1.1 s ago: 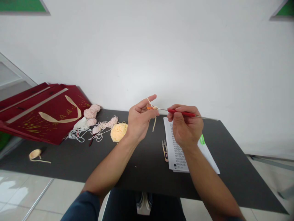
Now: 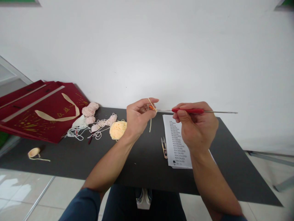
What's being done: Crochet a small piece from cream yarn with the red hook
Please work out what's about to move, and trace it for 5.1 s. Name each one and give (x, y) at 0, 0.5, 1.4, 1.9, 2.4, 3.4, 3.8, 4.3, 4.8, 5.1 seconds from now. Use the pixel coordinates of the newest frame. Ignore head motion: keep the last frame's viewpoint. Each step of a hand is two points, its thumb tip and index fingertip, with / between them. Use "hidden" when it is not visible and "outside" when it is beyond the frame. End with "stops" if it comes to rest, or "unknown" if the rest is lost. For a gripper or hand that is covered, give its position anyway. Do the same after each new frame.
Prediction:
red crochet hook: (188, 111) (184, 106) (179, 106) (179, 107) (176, 107) (180, 106) (184, 109) (184, 109) (177, 105) (174, 106)
left hand: (156, 111)/(157, 100) (161, 109)/(158, 104) (157, 109)/(158, 99) (159, 106)/(157, 98) (157, 105)/(158, 99) (155, 104)/(153, 92) (155, 106)/(153, 96) (153, 111)/(155, 104) (158, 109)/(156, 103) (161, 108)/(161, 102)
right hand: (177, 108)/(181, 108) (178, 103)/(181, 104) (175, 102)/(176, 103) (175, 103)/(175, 104) (172, 102)/(173, 104) (174, 106)/(177, 104) (174, 108)/(180, 108) (176, 109)/(181, 108) (174, 103)/(176, 104) (172, 103)/(173, 104)

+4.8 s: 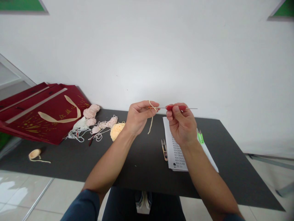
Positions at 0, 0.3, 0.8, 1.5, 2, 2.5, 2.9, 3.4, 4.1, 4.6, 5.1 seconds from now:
red crochet hook: (176, 108) (174, 109) (171, 110) (177, 112) (176, 111) (170, 121) (169, 125) (170, 128) (168, 129) (166, 133) (166, 134)
small cream yarn crochet piece: (155, 109) (156, 109) (158, 111) (160, 112) (159, 115) (157, 122) (157, 126) (158, 127) (157, 127) stops
left hand: (158, 111)/(157, 105) (161, 110)/(161, 104) (160, 111)/(161, 99) (159, 105)/(163, 102) (161, 115)/(166, 104) (161, 124)/(162, 116) (159, 129)/(160, 118) (159, 128)/(158, 120) (158, 130)/(158, 120) (158, 126)/(157, 121) (157, 127)/(155, 119)
right hand: (174, 106)/(176, 107) (172, 106)/(172, 107) (169, 107)/(169, 107) (168, 110)/(172, 109) (165, 111)/(170, 110) (161, 122)/(164, 119) (160, 126)/(163, 124) (159, 128)/(164, 127) (159, 129)/(162, 127) (158, 131)/(159, 128) (158, 128)/(158, 127)

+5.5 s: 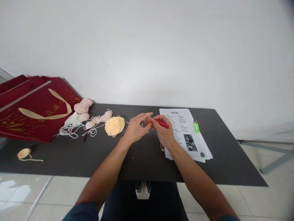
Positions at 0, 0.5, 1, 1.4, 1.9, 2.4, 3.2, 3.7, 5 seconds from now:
left hand: (151, 123)/(154, 114) (149, 124)/(155, 120) (148, 122)/(154, 116) (148, 123)/(154, 116) (149, 123)/(154, 120) (150, 123)/(151, 115) (149, 121)/(149, 115) stops

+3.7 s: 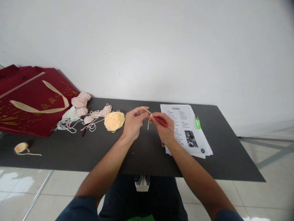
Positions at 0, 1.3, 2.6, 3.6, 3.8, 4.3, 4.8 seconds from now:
red crochet hook: (161, 122) (162, 123) (162, 118) (167, 118) (167, 117) (167, 120) (165, 121)
small cream yarn crochet piece: (151, 117) (152, 117) (150, 116) (146, 114) (145, 114) stops
left hand: (150, 114)/(149, 109) (147, 118)/(150, 109) (150, 114)/(146, 104) (147, 113)/(144, 105) (147, 113)/(144, 105) (145, 113)/(143, 106) (143, 113)/(143, 110)
right hand: (152, 119)/(153, 115) (153, 119)/(154, 117) (156, 116)/(155, 114) (160, 116)/(162, 116) (160, 116)/(162, 116) (157, 119)/(160, 117) (156, 119)/(159, 117)

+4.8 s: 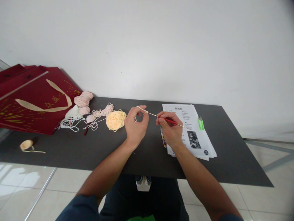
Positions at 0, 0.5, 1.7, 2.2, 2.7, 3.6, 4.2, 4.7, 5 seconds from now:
red crochet hook: (169, 121) (166, 122) (164, 122) (162, 124) (166, 119) (171, 118) (175, 118) (175, 115) (172, 113)
small cream yarn crochet piece: (146, 113) (146, 112) (146, 112) (147, 111) (148, 112) (150, 116) stops
left hand: (145, 113)/(146, 110) (146, 111)/(145, 111) (145, 112)/(145, 111) (149, 111)/(144, 105) (150, 112)/(147, 103) (150, 116)/(148, 105) (153, 119)/(154, 109) (153, 120)/(154, 112) (153, 117)/(152, 111)
right hand: (158, 119)/(162, 117) (156, 120)/(158, 118) (157, 120)/(157, 118) (155, 121)/(154, 118) (158, 118)/(159, 115) (162, 117)/(163, 116) (165, 117)/(169, 117) (168, 115)/(170, 115) (167, 111)/(167, 113)

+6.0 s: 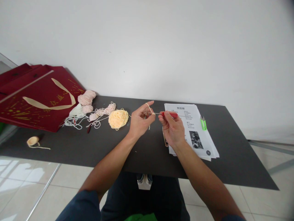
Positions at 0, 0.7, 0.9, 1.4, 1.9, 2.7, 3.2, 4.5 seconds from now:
red crochet hook: (169, 115) (168, 119) (168, 120) (164, 125) (171, 115) (176, 116) (175, 114) (173, 115)
right hand: (166, 111)/(164, 113) (162, 114)/(162, 112) (163, 115)/(162, 113) (158, 122)/(158, 117) (165, 115)/(166, 113) (168, 115)/(169, 114) (169, 113)/(168, 113) (167, 114)/(167, 112)

